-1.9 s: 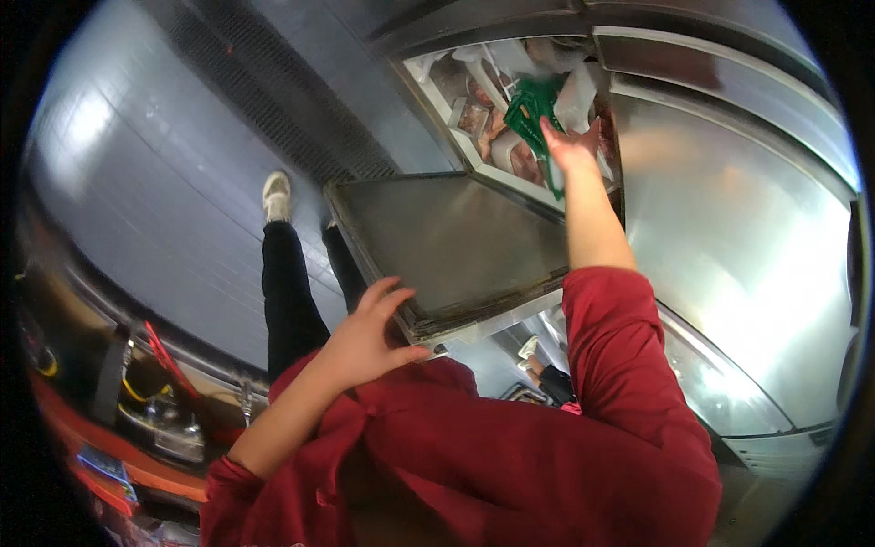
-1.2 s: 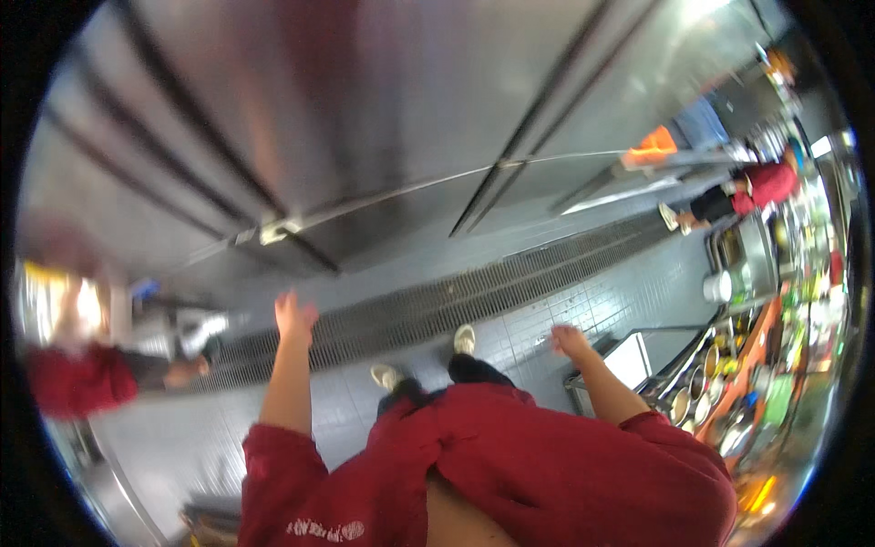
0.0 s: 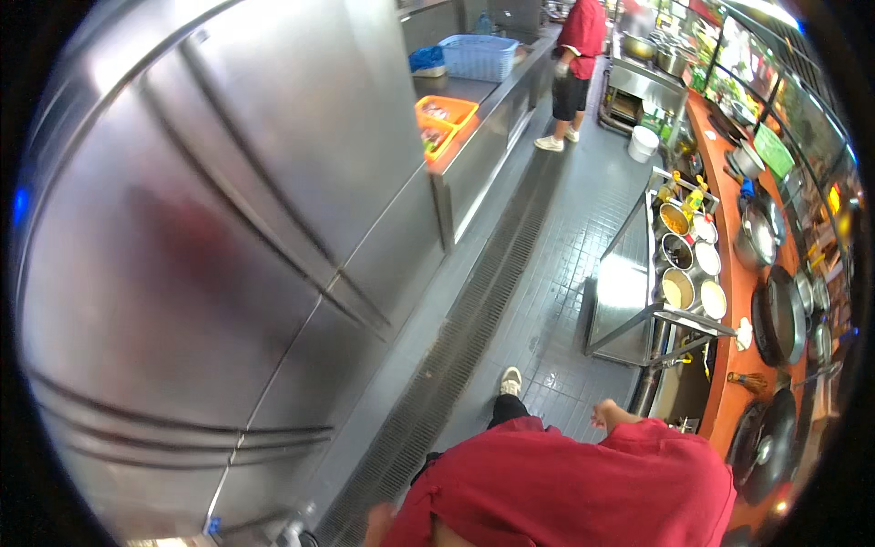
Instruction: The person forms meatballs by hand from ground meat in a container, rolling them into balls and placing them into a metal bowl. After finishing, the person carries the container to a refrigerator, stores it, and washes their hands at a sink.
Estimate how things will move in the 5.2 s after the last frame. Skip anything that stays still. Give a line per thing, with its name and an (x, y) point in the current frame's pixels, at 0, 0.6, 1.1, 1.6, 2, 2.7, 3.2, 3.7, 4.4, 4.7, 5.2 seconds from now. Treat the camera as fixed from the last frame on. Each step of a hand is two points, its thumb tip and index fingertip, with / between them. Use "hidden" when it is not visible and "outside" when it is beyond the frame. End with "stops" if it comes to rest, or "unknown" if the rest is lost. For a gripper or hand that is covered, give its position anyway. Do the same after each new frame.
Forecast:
left hand: (398, 508)/(395, 508) (429, 324)/(428, 325) (456, 245)/(457, 250) (512, 169)/(510, 173) (511, 154)/(510, 158) (518, 128)/(518, 134) (529, 132)/(530, 138) (524, 124)/(526, 127) (520, 130)/(521, 134) (536, 127)/(532, 133) (578, 115)/(577, 119)
right hand: (589, 408)/(587, 413) (597, 283)/(595, 283) (612, 233)/(611, 237) (618, 186)/(617, 190) (633, 161)/(632, 165) (620, 134)/(619, 140) (612, 125)/(611, 130) (604, 113)/(603, 118) (625, 123)/(625, 128) (645, 141)/(644, 145) (659, 130)/(658, 132)

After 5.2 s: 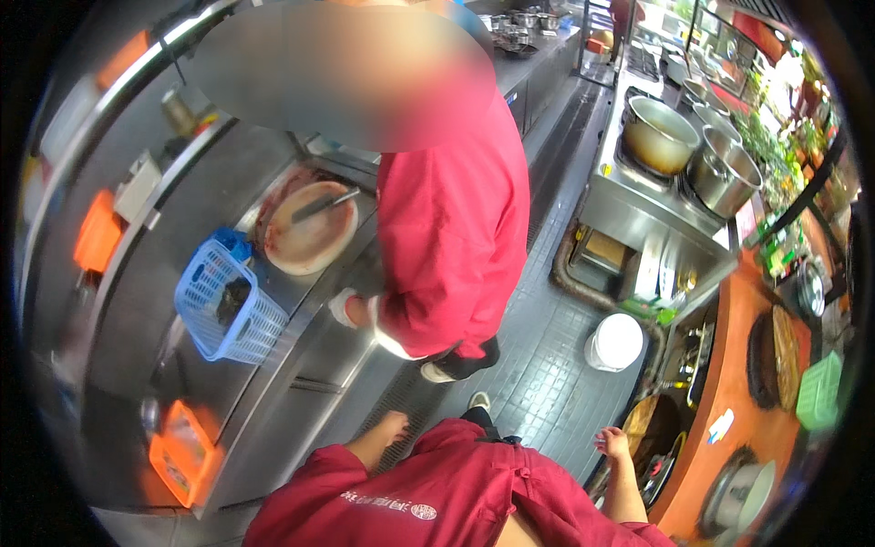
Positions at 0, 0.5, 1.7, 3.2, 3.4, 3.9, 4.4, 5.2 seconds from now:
left hand: (407, 417)/(407, 418) (455, 423)/(451, 426) (435, 230)/(432, 234) (381, 136)/(386, 132) (381, 138)/(388, 136) (381, 147)/(387, 147) (394, 148)/(389, 152) (378, 141)/(383, 136)
right hand: (603, 430)/(601, 428) (620, 309)/(618, 307) (442, 137)/(438, 135) (381, 149)/(381, 158) (378, 143)/(380, 154) (375, 135)/(376, 149) (384, 141)/(381, 143) (378, 145)/(381, 149)

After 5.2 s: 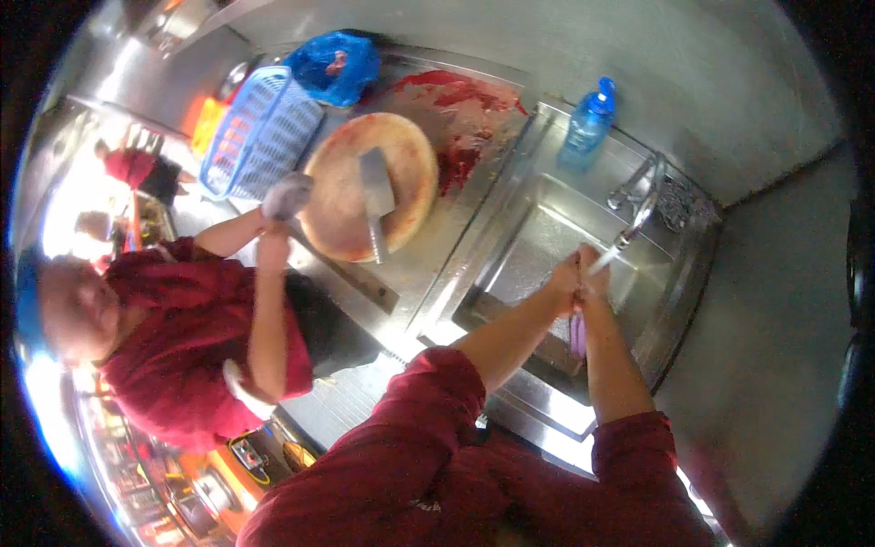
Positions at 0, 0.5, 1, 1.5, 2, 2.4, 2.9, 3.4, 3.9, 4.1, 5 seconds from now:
left hand: (582, 250)/(597, 257) (581, 251)/(603, 265) (593, 274)/(592, 283) (593, 271)/(590, 266) (580, 320)/(584, 294) (504, 348)/(507, 343) (369, 434)/(367, 426) (319, 456)/(318, 451) (305, 470)/(309, 469) (280, 442)/(280, 441) (185, 277)/(189, 278)
right hand: (581, 247)/(576, 254) (589, 255)/(569, 258) (633, 215)/(635, 215) (650, 200)/(645, 201) (649, 249)/(630, 242) (561, 300)/(555, 307) (436, 404)/(432, 398) (297, 406)/(294, 402) (255, 341)/(255, 344) (245, 309)/(245, 313) (188, 208)/(191, 208)

